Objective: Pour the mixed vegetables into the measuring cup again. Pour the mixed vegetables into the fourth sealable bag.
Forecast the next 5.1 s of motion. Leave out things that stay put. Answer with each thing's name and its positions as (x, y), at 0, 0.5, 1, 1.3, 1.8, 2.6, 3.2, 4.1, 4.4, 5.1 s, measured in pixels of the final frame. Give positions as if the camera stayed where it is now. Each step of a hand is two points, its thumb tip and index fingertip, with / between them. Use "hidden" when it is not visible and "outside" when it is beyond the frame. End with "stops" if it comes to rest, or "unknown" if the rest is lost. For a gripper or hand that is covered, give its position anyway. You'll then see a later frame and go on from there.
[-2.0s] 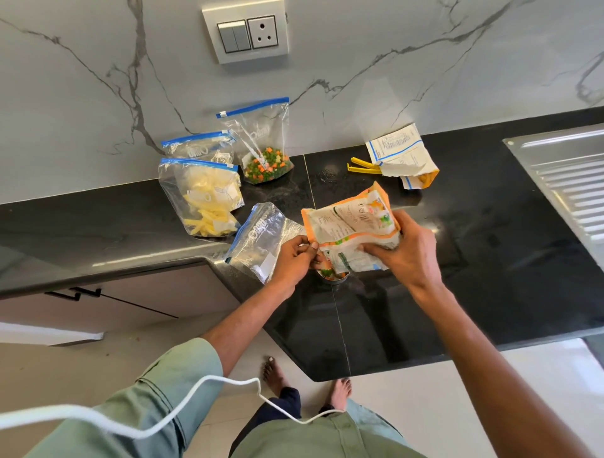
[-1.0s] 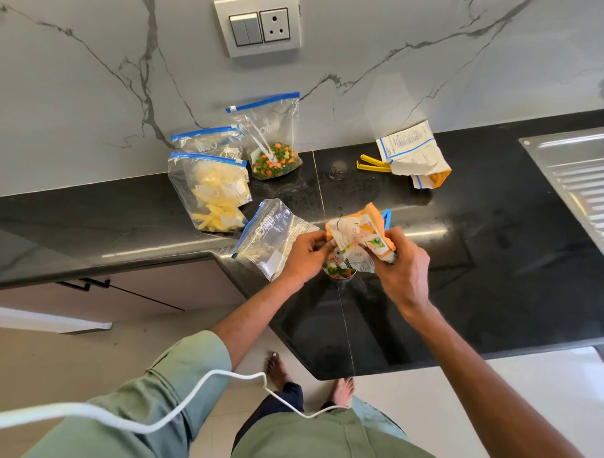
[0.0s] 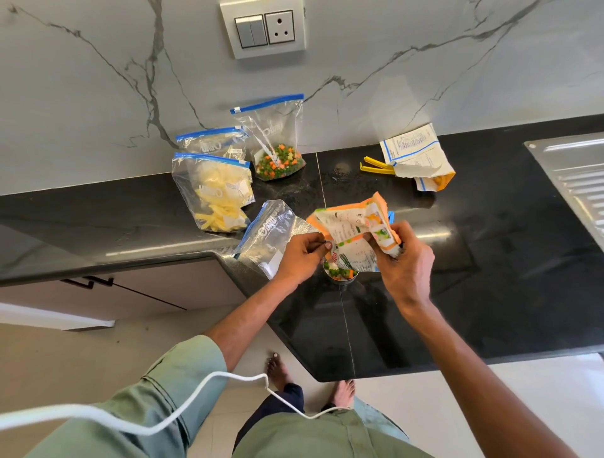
orange and white vegetable packet: (355, 231) (353, 226) (354, 221) (353, 221) (368, 212) (366, 207) (330, 175) (308, 200) stops
steel measuring cup: (341, 270) (341, 270) (341, 270) (341, 270) (341, 270) (341, 270) (341, 270) (337, 262) (333, 265) (316, 276)
clear zip bag with blue seal: (269, 236) (269, 236) (269, 236) (269, 236) (269, 236) (269, 236) (269, 236) (269, 236) (258, 243) (225, 249)
left hand: (325, 245)/(329, 241) (329, 243)/(331, 237) (323, 240)/(325, 240) (320, 239)/(323, 238) (326, 230)/(328, 232) (325, 201)/(326, 204) (327, 173)/(329, 171) (265, 239)/(253, 221) (241, 235)/(235, 229) (268, 227)/(264, 227)
right hand: (370, 236)/(384, 235) (370, 234)/(386, 235) (373, 223)/(389, 224) (371, 224)/(386, 221) (386, 211)/(400, 205) (399, 194)/(388, 207) (412, 251)/(418, 248) (353, 242)/(359, 242) (352, 251)/(356, 252) (288, 219)/(292, 222)

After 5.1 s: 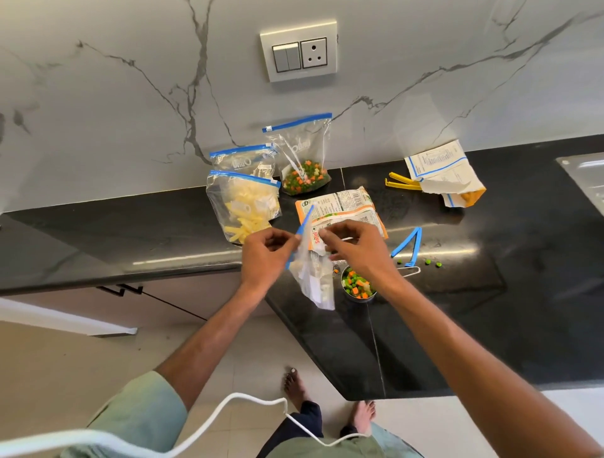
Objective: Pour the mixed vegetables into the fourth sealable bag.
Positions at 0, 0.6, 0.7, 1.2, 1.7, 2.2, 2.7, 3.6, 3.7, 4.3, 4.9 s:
steel measuring cup: (359, 284) (359, 284) (359, 284) (359, 284) (359, 284) (359, 284) (359, 284) (368, 264) (370, 249) (360, 247) (373, 243)
clear zip bag with blue seal: (311, 264) (304, 282) (308, 285) (308, 295) (302, 276) (311, 281) (330, 275) (325, 299) (325, 299) (352, 297) (370, 286)
left hand: (300, 241)/(297, 241) (320, 246)/(311, 240) (319, 246)/(313, 241) (321, 251)/(311, 250) (299, 263)/(298, 239) (307, 254)/(309, 236) (311, 263)/(324, 246) (311, 284)/(319, 261) (315, 286)/(323, 261) (351, 282)/(346, 255) (364, 274)/(362, 257)
right hand: (322, 233)/(324, 237) (325, 241)/(320, 246) (325, 242)/(321, 247) (322, 254)/(320, 257) (336, 262)/(344, 246) (338, 253)/(350, 242) (354, 265)/(363, 249) (399, 266)/(392, 277) (403, 256)/(393, 266) (396, 257)/(384, 267) (406, 256)/(393, 267)

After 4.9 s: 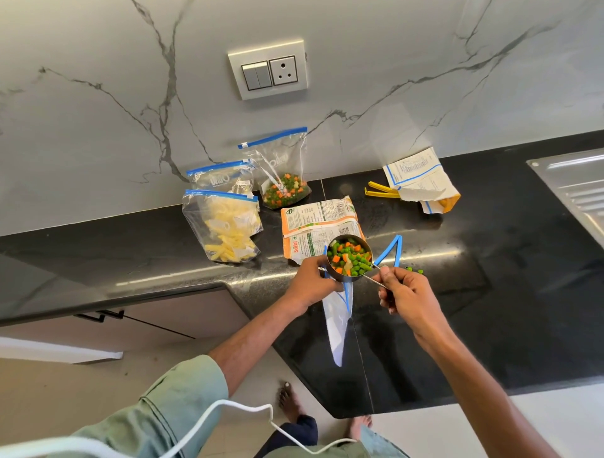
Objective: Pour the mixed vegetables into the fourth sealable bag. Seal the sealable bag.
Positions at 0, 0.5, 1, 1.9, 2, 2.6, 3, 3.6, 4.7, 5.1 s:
steel measuring cup: (349, 258) (354, 257) (361, 272) (363, 270) (370, 258) (369, 235) (362, 223) (364, 221) (352, 225) (341, 286)
clear zip bag with blue seal: (337, 312) (345, 307) (323, 317) (340, 310) (346, 305) (381, 291) (365, 274) (375, 272) (309, 258) (259, 256)
left hand: (344, 288)/(342, 270) (338, 259)/(344, 268) (344, 267)/(340, 280) (350, 262)/(354, 252) (353, 260)/(355, 247) (359, 252)/(354, 248) (348, 238)/(333, 216) (342, 247)/(348, 239) (278, 221)/(286, 220) (235, 228)/(237, 223)
right hand: (383, 268)/(371, 279) (387, 268)/(376, 280) (383, 254)/(352, 268) (362, 247)/(353, 257) (356, 238)/(358, 255) (343, 225)/(383, 235) (339, 219)/(378, 219) (330, 224)/(389, 218) (374, 216)/(357, 234) (353, 270)/(352, 294)

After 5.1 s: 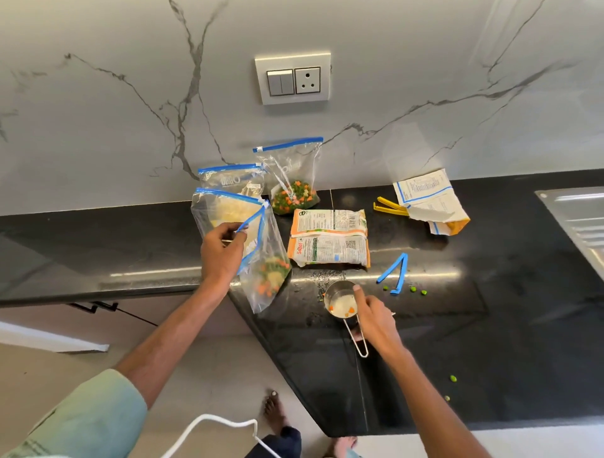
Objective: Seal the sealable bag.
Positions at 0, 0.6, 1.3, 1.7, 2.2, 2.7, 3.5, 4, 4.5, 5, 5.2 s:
orange and white vegetable packet: (328, 238) (327, 235) (353, 227) (363, 252) (357, 253) (353, 254) (345, 253) (345, 251) (348, 252) (381, 250) (381, 258)
left hand: (243, 231)/(246, 227) (245, 238)/(235, 222) (337, 258)/(319, 218) (330, 266)/(326, 257) (322, 279)/(325, 271) (321, 284)/(323, 273) (316, 281)/(320, 270) (313, 281)/(319, 272) (314, 281)/(321, 270) (344, 269)/(338, 262) (347, 266)/(341, 257)
right hand: (358, 285)/(355, 309) (365, 243)/(368, 252) (391, 249)/(390, 249) (419, 261)/(416, 266) (412, 252)/(406, 259) (411, 252)/(411, 256) (402, 259)/(405, 258) (395, 257)/(402, 263) (380, 264)/(394, 256) (424, 263)/(420, 267) (419, 278)/(413, 285)

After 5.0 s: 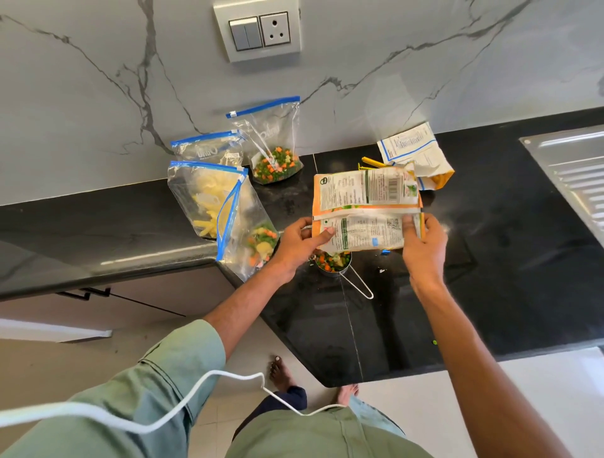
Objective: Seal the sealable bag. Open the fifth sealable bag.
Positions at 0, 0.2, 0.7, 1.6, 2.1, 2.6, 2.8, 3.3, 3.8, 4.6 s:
orange and white vegetable packet: (366, 209) (366, 217) (342, 178) (360, 178) stops
left hand: (330, 231)/(324, 225) (333, 228)/(327, 220) (319, 180)/(316, 174) (382, 253)/(379, 235) (372, 247)/(369, 232) (372, 247)/(371, 231) (371, 245)/(375, 233) (371, 243)/(376, 228) (334, 250)/(329, 246) (229, 209)/(220, 198)
right hand: (408, 218)/(405, 222) (405, 233)/(400, 241) (413, 244)/(414, 243) (415, 337)/(432, 323) (405, 286)/(403, 280) (413, 248)/(409, 240) (405, 247)/(402, 242) (398, 253)/(396, 240) (400, 263)/(402, 265) (351, 268)/(364, 279)

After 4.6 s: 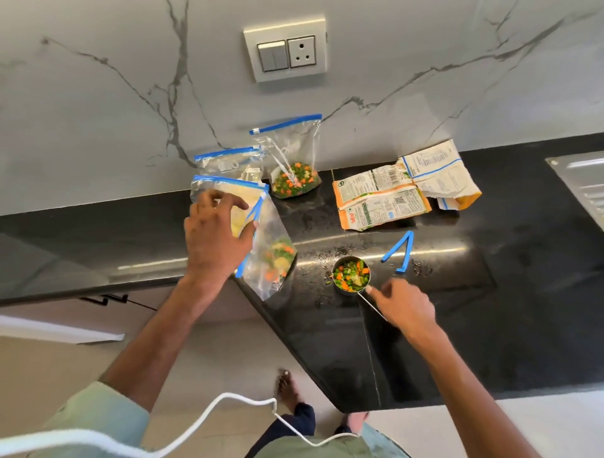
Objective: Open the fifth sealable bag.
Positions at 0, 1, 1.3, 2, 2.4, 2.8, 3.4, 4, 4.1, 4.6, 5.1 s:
steel measuring cup: (351, 274) (293, 190) (294, 209) (301, 222) (308, 232) (313, 222) (309, 221) (306, 223) (308, 221) (302, 222) (298, 228)
clear zip bag with blue seal: (267, 249) (288, 256) (301, 264) (299, 267) (298, 266) (297, 261) (297, 263) (296, 264) (297, 265) (298, 264) (294, 268)
left hand: (251, 225)/(243, 214) (287, 225)/(279, 218) (295, 238)/(280, 212) (290, 218)/(288, 214) (289, 227)/(294, 219) (291, 221)/(294, 215) (289, 223)/(288, 211) (287, 224)/(281, 213) (286, 221)/(282, 216) (289, 220)/(280, 219) (284, 228)/(284, 217)
right hand: (370, 289)/(384, 300) (335, 201)/(315, 223) (334, 215)/(316, 236) (331, 224)/(324, 245) (327, 214)/(322, 230) (331, 235)/(322, 230) (328, 233)/(316, 228) (323, 235)/(312, 230) (323, 232)/(314, 225) (317, 222)/(319, 216) (318, 217)/(299, 230)

